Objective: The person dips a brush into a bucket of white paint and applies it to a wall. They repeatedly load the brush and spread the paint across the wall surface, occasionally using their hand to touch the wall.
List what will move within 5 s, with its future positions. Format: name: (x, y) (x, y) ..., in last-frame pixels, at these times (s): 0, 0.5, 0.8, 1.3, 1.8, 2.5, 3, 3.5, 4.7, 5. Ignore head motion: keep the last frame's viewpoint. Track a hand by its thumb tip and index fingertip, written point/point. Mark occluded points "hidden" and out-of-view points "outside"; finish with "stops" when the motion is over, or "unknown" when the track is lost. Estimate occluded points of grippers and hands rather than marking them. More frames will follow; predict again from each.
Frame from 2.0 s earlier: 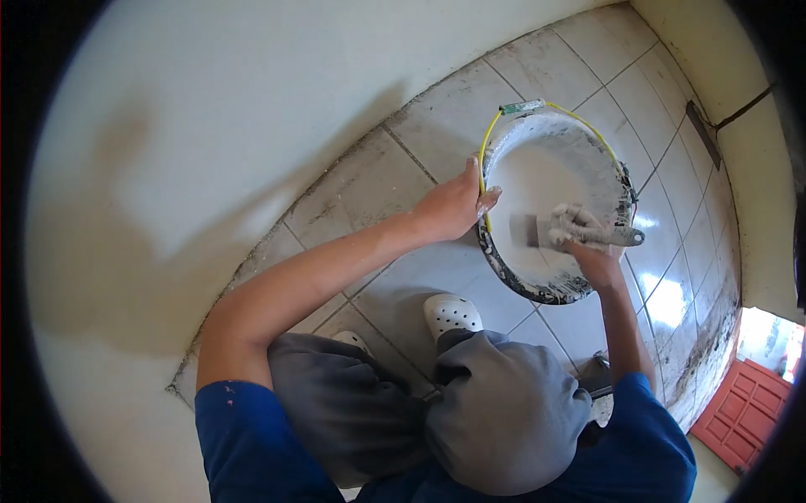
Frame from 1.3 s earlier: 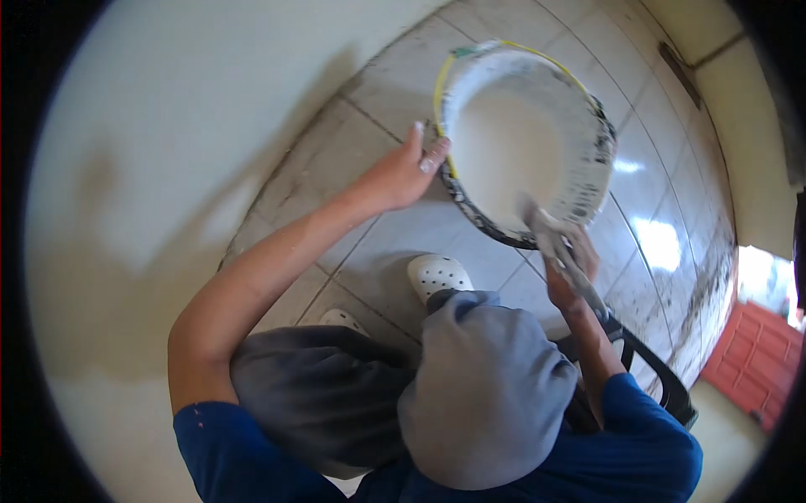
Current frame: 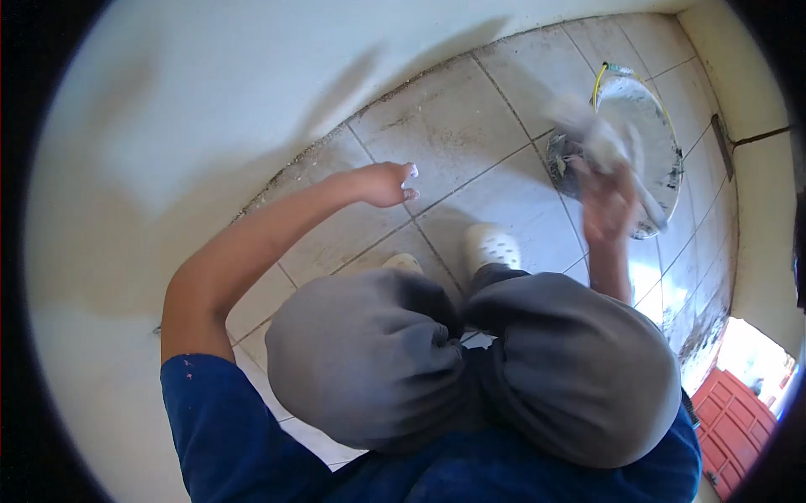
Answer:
paint-covered brush: (607, 153) (424, 132) (399, 129) (391, 118) (370, 145) (338, 157) (393, 149) (416, 110) (464, 80) (460, 83)
left hand: (414, 195)/(412, 173) (375, 193)/(371, 174) (365, 202)/(356, 187) (379, 206)/(371, 197) (362, 236)/(356, 229) (354, 264)/(348, 258) (360, 257)/(352, 253) (374, 244)/(363, 244) (395, 217)/(388, 215) (391, 221)/(383, 220)
right hand: (621, 162)/(619, 131) (413, 122)/(419, 111) (386, 121)/(398, 109) (374, 111)/(387, 98) (356, 135)/(367, 122) (326, 152)/(337, 138) (380, 140)/(386, 133) (407, 95)/(419, 88) (457, 65)/(466, 57) (451, 71)/(458, 64)

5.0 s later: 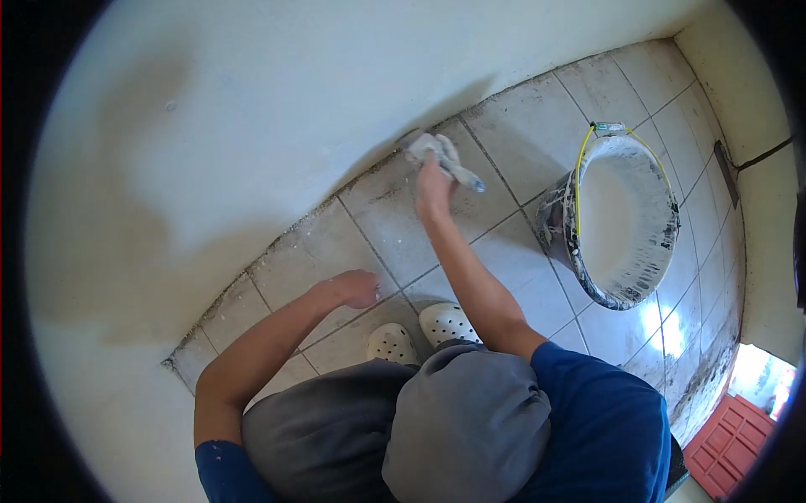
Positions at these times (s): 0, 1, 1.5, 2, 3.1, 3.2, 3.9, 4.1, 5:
black paint bucket with yellow handle: (611, 218) (611, 218) (611, 218) (611, 218) (611, 218) (611, 218) (603, 219) (596, 217) (639, 220)
paint-covered brush: (441, 160) (391, 205) (363, 197) (449, 169) (546, 6) (572, 24) (674, 254) (671, 267) (701, 275)
left hand: (378, 295)/(372, 291) (373, 287)/(371, 283) (382, 292)/(381, 283) (407, 265)/(402, 259) (453, 237)/(454, 227) (451, 235)/(452, 227) (547, 233)/(526, 200) (578, 191)/(548, 179) (658, 173)/(638, 171)
right hand: (430, 148)/(439, 138) (376, 193)/(385, 180) (354, 192)/(360, 180) (438, 156)/(436, 149) outside (549, 6)/outside (664, 250)/(672, 236) (663, 256)/(673, 247) (704, 266)/(708, 261)

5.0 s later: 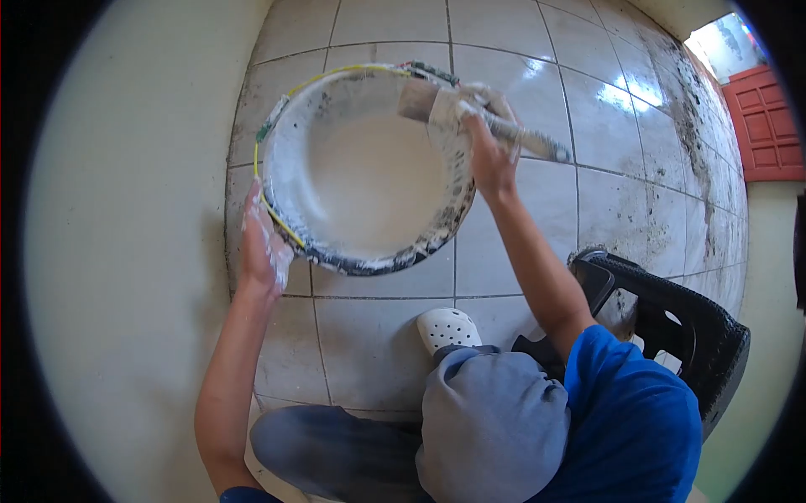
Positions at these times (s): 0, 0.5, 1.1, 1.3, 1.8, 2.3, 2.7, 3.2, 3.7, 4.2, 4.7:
black paint bucket with yellow handle: (368, 170) (394, 94) (395, 54) (393, 63) (393, 56) (393, 53) (396, 56) (398, 55) (397, 57) (385, 47) (387, 49)
paint-covered brush: (479, 119) (493, 42) (460, 3) (457, 7) (460, 2) (460, 3) (462, 19) outside (381, 16) (390, 22) (394, 34)
left hand: (249, 191)/(276, 180) (304, 72)/(327, 78) (339, 37)/(342, 43) (346, 54)/(341, 60) (347, 59)/(337, 71) (344, 63)/(347, 73) (346, 71)/(339, 79) (299, 10)/(279, 33) (337, 34)/(308, 24) (323, 48)/(303, 41) (311, 57)/(309, 61)
right hand: (465, 107)/(464, 92) (478, 33)/(475, 26) outside (459, 6)/(452, 1) (447, 4)/outside (444, 4)/outside (447, 25)/(447, 4) outside (373, 26)/(366, 20) (382, 30)/(373, 23) (391, 43)/(381, 34)

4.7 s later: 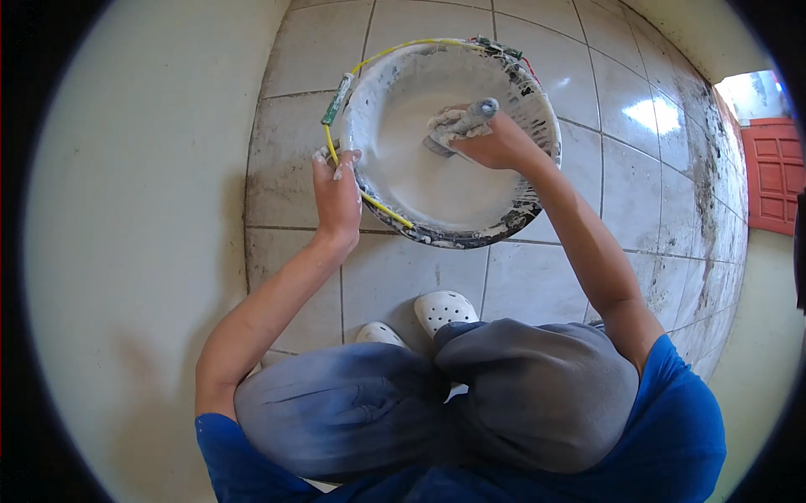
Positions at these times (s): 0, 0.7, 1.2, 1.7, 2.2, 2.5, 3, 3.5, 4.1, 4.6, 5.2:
paint-covered brush: (460, 128) (492, 126) (535, 111) (528, 114) (519, 113) (513, 107) (291, 129) (258, 278) (263, 272) (177, 275) (86, 318)
left hand: (352, 152)/(348, 152) (348, 168)/(362, 170) (348, 169)/(360, 166) (345, 167)/(358, 164) (346, 167)/(356, 164) (348, 167)/(361, 165) (282, 281)/(296, 275) (241, 355)/(249, 346) (291, 353)/(297, 351) (270, 341)/(259, 332) (285, 350)/(274, 339)
right hand: (456, 143)/(442, 121) (494, 115)/(475, 97) (530, 109)/(521, 85) (521, 112)/(511, 90) (514, 110)/(504, 87) (528, 99)/(509, 81) (324, 117)/(300, 96) (249, 281)/(245, 264) (250, 273)/(250, 258) (166, 280)/(163, 254) (79, 332)/(70, 299)

